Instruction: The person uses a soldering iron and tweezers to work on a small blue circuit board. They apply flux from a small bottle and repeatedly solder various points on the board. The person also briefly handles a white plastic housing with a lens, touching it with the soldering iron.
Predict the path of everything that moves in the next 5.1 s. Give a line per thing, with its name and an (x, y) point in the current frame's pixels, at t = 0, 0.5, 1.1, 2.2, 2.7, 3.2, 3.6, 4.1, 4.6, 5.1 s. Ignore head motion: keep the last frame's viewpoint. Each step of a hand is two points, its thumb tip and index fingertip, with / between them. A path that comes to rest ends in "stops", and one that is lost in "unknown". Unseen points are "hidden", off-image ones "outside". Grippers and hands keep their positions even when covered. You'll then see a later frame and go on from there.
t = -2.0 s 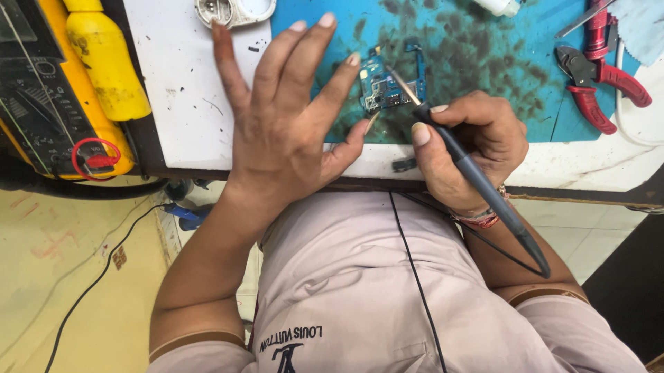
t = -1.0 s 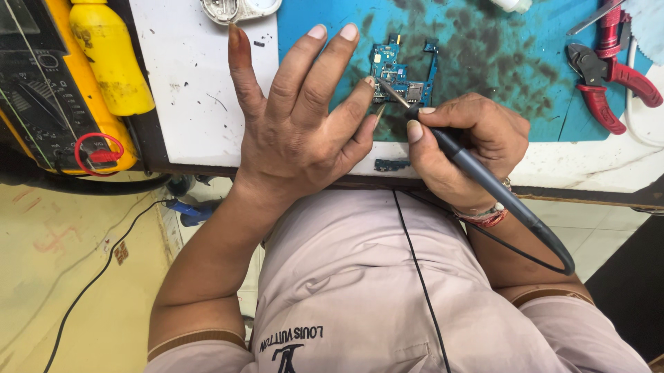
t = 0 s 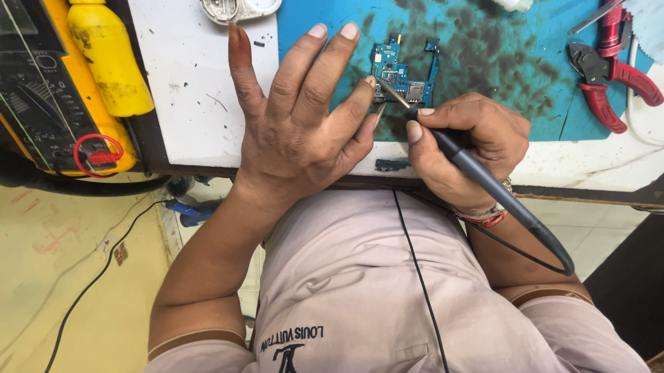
right hand: (413, 122)/(431, 119) (413, 124)/(433, 120) (414, 122)/(432, 119) (413, 120)/(433, 116) (413, 121)/(433, 117) (413, 121)/(433, 118) (413, 121)/(433, 118) (414, 123)/(434, 119) (416, 121)/(434, 118) (425, 119)/(446, 113)

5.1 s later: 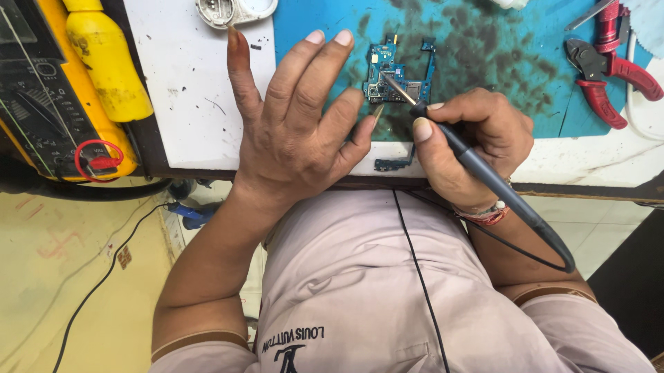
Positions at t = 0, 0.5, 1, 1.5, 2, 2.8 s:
left hand: (360, 118)/(349, 104) (362, 118)/(355, 88) (363, 117)/(358, 95) (362, 116)/(360, 91) unknown
right hand: (422, 118)/(442, 112) (415, 120)/(438, 115) (411, 121)/(434, 115) stops

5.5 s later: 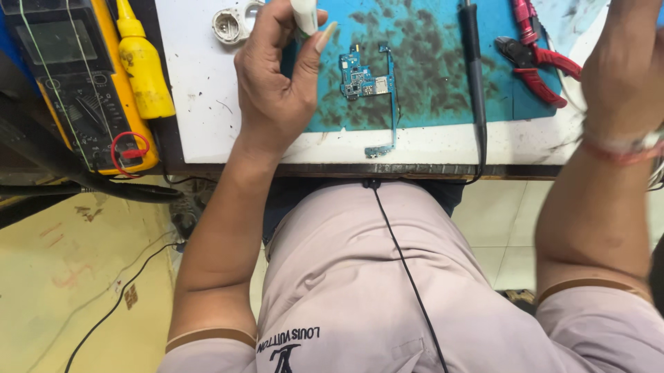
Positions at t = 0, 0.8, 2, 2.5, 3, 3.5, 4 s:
small blue circuit board: (366, 81) (366, 81) (366, 81) (366, 81) (366, 81) (361, 67) (361, 66)
metal tweezers: hidden (453, 32) (445, 47) (435, 42) (410, 90) (399, 95) (401, 96)
small white flux bottle: (304, 16) (325, 26) (330, 28) (325, 21) hidden hidden hidden
left hand: (325, 33)/(318, 17) (333, 33)/(322, 18) (337, 34)/(328, 19) (334, 31)/(321, 10) (302, 19)/outside (339, 94)/(336, 42) (336, 95)/(334, 39)

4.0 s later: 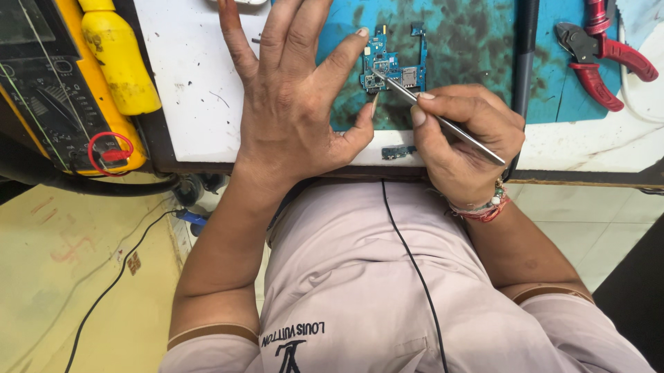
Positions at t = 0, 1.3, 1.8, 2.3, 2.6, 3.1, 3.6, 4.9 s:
dark grey soldering iron: (524, 60) (524, 60) (524, 60) (524, 60) (533, 33) (662, 100) (499, 150) (470, 155)
metal tweezers: (439, 117) (426, 121) (437, 124) hidden hidden hidden hidden hidden
left hand: (360, 107)/(364, 39) (365, 106)/(360, 36) (364, 104)/(356, 39) (363, 104)/(355, 44) (369, 102)/(354, 44) (368, 102)/(355, 46) (367, 100)/(354, 44) (367, 105)/(359, 53)
right hand: (418, 108)/(424, 97) (412, 114)/(414, 102) (424, 115)/(427, 104) (580, 51)/(625, 23) (537, 79)/(527, 58) (645, 29)/outside (451, 106)/(462, 90) (410, 115)/(429, 109)

